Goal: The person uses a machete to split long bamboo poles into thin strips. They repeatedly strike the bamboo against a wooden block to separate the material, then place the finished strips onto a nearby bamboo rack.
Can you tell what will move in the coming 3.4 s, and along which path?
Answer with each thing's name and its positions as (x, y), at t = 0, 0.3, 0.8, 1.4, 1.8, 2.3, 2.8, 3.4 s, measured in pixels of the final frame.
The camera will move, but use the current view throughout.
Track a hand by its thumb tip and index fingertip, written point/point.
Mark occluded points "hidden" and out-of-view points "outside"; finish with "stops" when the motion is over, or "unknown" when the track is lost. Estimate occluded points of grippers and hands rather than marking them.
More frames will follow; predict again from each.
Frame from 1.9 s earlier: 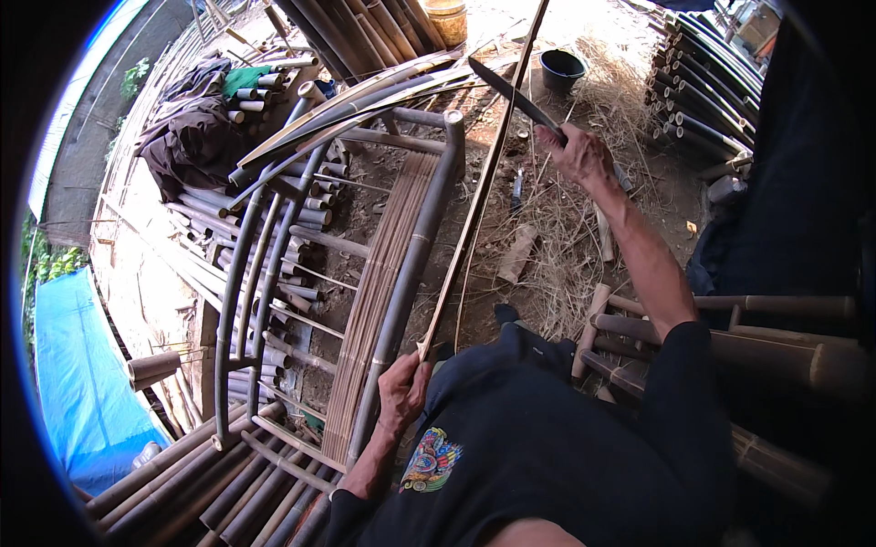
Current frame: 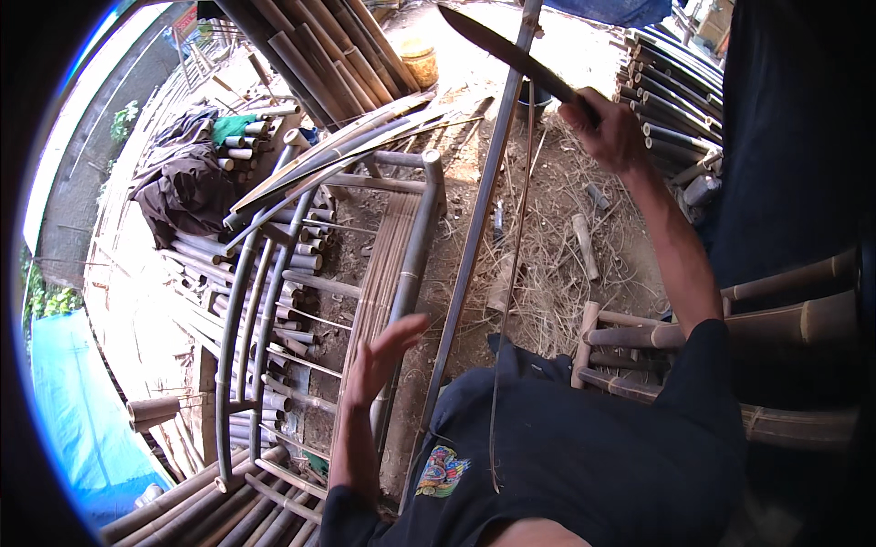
machete with wooden handle: (534, 71) (464, 182) (480, 145) (609, 63) (513, 148) (509, 187) (567, 111) (530, 194)
long bamboo strip: (474, 232) (460, 203) (463, 234) (500, 229) (461, 215) (482, 222) (506, 218) (506, 212)
left hand: (367, 342)/(427, 329) (454, 219)/(468, 205) (450, 295)/(453, 280) (405, 418)/(416, 408) (448, 295)/(450, 290) (463, 302)/(459, 290) (447, 377)/(450, 368) (455, 334)/(455, 325)
right hand: (560, 115)/(574, 118) (504, 210)/(525, 186) (502, 189)/(522, 190) (619, 87)/(630, 106) (538, 176)/(552, 184) (519, 202)/(535, 212) (582, 133)/(595, 146) (548, 205)/(558, 207)

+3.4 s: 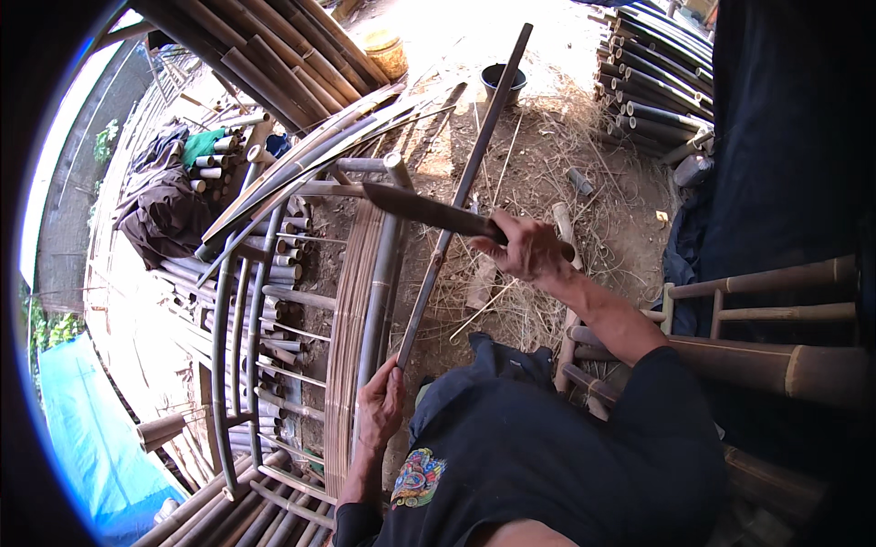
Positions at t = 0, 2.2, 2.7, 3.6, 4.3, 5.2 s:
machete with wooden handle: (463, 223) (498, 440) (503, 473) (477, 510) (509, 506) (461, 447)
long bamboo strip: (445, 239) hidden (318, 324) (459, 485) outside (426, 531)
right hand: (480, 239)/(501, 232) (502, 433)/(489, 438) (499, 476)/(497, 473) (473, 546)/(467, 532) (501, 524)/(505, 511) (459, 469)/(464, 459)

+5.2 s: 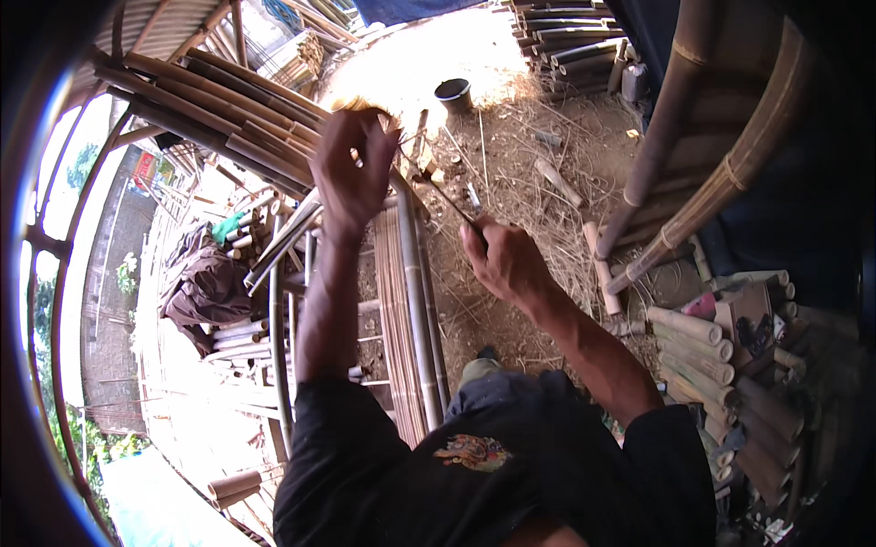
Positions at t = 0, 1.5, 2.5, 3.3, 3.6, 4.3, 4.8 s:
machete with wooden handle: (458, 212) (390, 117) (369, 106) (357, 102) (386, 112) (407, 157) (453, 168)
long bamboo strip: (397, 148) (360, 71) (348, 76) (361, 72) (365, 74) (385, 87) (402, 98)
left hand: (407, 121)/(390, 113) (295, 60)/(316, 70) (281, 23)/(291, 27) (309, 48)/(328, 53) (313, 47)/(323, 59) unknown
right hand: (465, 232)/(475, 243) (392, 124)/(404, 131) (378, 112)/(386, 118) (371, 107)/(378, 111) (388, 120)/(396, 123) (414, 163)/(423, 169) (464, 176)/(474, 182)

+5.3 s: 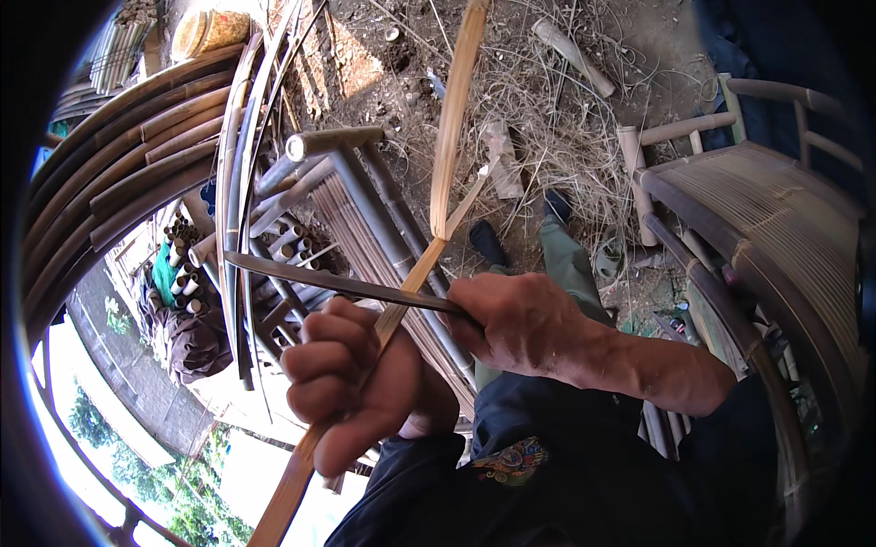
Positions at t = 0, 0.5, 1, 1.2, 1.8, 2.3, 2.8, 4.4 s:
machete with wooden handle: (383, 293) (462, 204) (467, 193) (466, 192) (473, 188) (450, 211) (472, 176) (514, 170)
long bamboo strip: (390, 321) (411, 271) (435, 222) (446, 206) (469, 191) (461, 197) (447, 207) (468, 200)
left hand: (333, 476)/(349, 384) (319, 484)/(351, 393) (330, 369)/(366, 305) (394, 290)/(415, 246) (458, 242)/(433, 268) (408, 274)/(424, 264) (368, 328)/(392, 294) (389, 220)/(384, 235)
right hand: (450, 318)/(468, 307) (485, 223)/(503, 229) (495, 216)/(512, 214) (501, 218)/(516, 210) (503, 208)/(518, 206) (487, 217)/(497, 211) (497, 192)/(509, 188) (530, 184)/(538, 185)

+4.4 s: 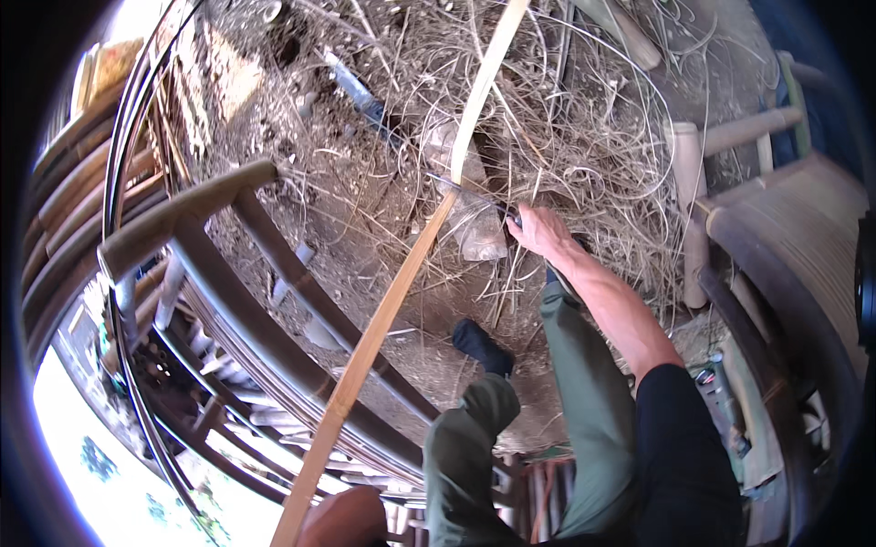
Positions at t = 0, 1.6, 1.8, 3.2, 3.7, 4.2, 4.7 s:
machete with wooden handle: (482, 197) outside hidden hidden hidden hidden hidden
long bamboo strip: (370, 342) outside outside outside hidden hidden outside
left hand: (183, 519)/(199, 520) outside outside outside unknown
right hand: (511, 220)/(526, 219) outside unknown

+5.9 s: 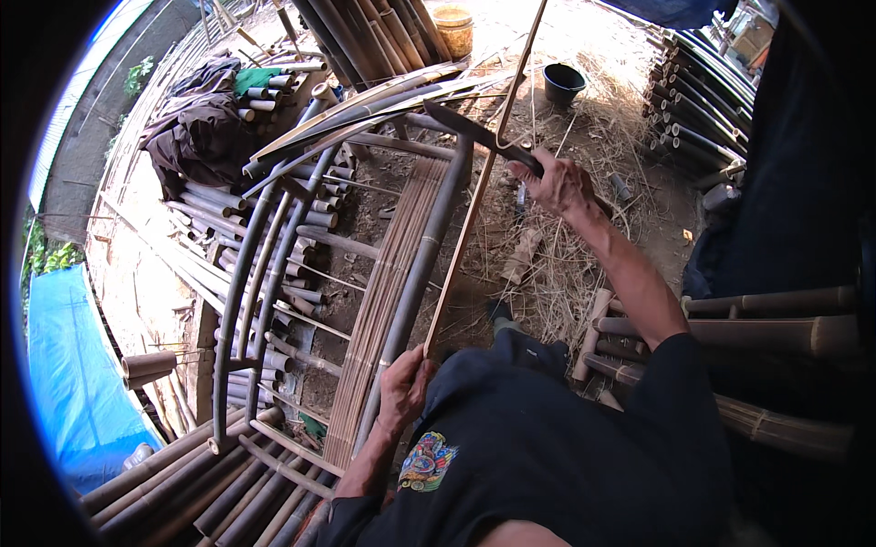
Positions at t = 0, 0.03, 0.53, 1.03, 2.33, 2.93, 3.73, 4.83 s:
machete with wooden handle: (504, 148) (507, 140) (526, 135) (452, 270) (454, 205) (558, 45) (541, 93) (529, 115)
long bamboo strip: (468, 226) (469, 225) (476, 214) (463, 216) (457, 184) (506, 179) (517, 144) (459, 161)
left hand: (429, 362)/(432, 347) (427, 367)/(430, 352) (395, 408)/(396, 404) (442, 291)/(452, 276) (442, 245)/(452, 235) (436, 377)/(443, 368) (484, 258)/(485, 250) (386, 240)/(387, 258)
right hand: (511, 166)/(535, 173) (514, 161)/(539, 167) (556, 144)/(571, 139) (470, 279)/(498, 259) (481, 200)/(500, 180) (571, 70)/(579, 80) (552, 109)/(565, 121) (518, 112)/(518, 123)

